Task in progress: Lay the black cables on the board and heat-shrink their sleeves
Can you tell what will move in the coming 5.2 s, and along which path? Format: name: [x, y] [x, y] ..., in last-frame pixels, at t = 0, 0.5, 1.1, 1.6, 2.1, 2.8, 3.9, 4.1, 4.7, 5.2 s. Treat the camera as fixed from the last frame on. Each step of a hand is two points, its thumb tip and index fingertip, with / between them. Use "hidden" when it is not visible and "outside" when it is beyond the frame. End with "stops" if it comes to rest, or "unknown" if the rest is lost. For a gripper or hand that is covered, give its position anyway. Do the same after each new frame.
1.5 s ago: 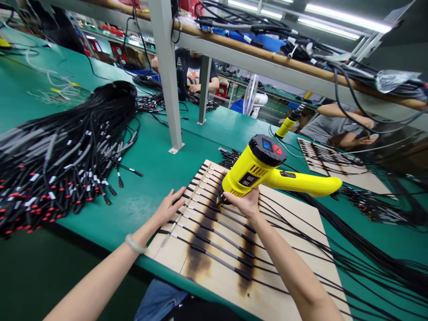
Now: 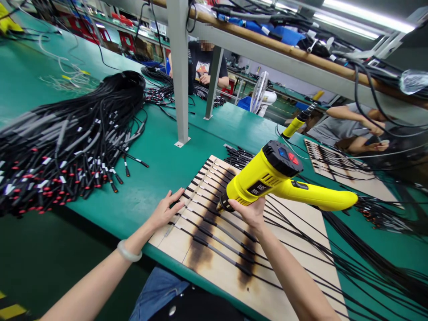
yellow heat gun: [267, 178] [262, 174] [260, 176] [260, 178] [258, 178] [263, 180] [263, 189] [262, 189] [260, 184] [259, 184]
right hand: [228, 200]/[234, 190] [223, 197]/[231, 187] [221, 199]/[228, 189] [220, 200]/[230, 184] [219, 200]/[230, 182] [224, 203]/[231, 194] [222, 215]/[233, 196] [221, 214]/[232, 193] [219, 210]/[228, 193] [219, 211]/[228, 196]

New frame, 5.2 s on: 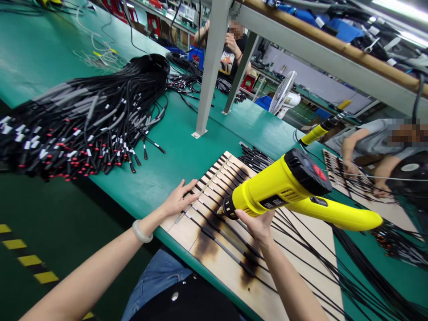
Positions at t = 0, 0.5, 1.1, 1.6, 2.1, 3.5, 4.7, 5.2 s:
yellow heat gun: [281, 187] [280, 185] [279, 183] [280, 186] [288, 194] hidden [290, 197] [293, 200]

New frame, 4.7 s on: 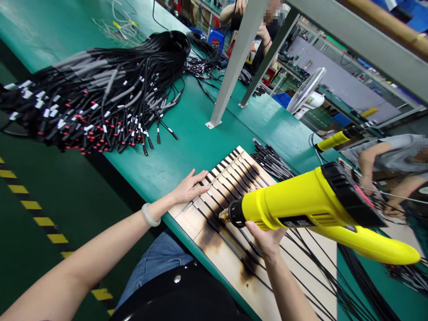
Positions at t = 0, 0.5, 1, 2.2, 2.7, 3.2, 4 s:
yellow heat gun: [311, 203] [312, 207] hidden [312, 207] [314, 214] [315, 218] [316, 226]

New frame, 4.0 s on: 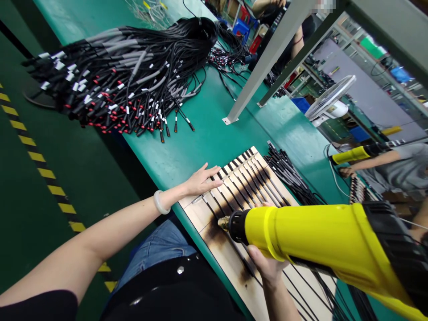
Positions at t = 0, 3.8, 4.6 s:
yellow heat gun: [342, 243] hidden [367, 192]
left hand: [222, 182]/[223, 168] [220, 180]/[224, 165] [213, 173]/[221, 164]

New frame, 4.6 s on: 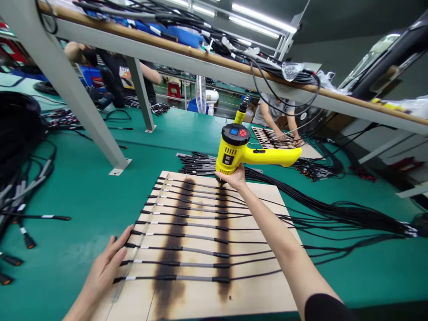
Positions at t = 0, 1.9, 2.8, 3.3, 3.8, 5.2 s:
yellow heat gun: [237, 152] hidden [239, 157] [243, 157] [245, 157] [242, 161]

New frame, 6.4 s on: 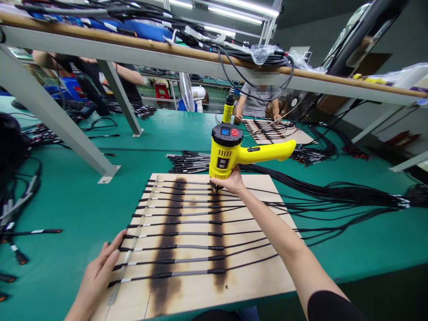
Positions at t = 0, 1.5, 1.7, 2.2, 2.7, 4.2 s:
yellow heat gun: [229, 153] [223, 160] [227, 159] [229, 159] [230, 159] [228, 167]
right hand: [209, 179]/[216, 165] [205, 190]/[210, 175] [207, 189]/[211, 176] [210, 187]/[214, 174] [211, 187]/[216, 171] [210, 198]/[209, 183]

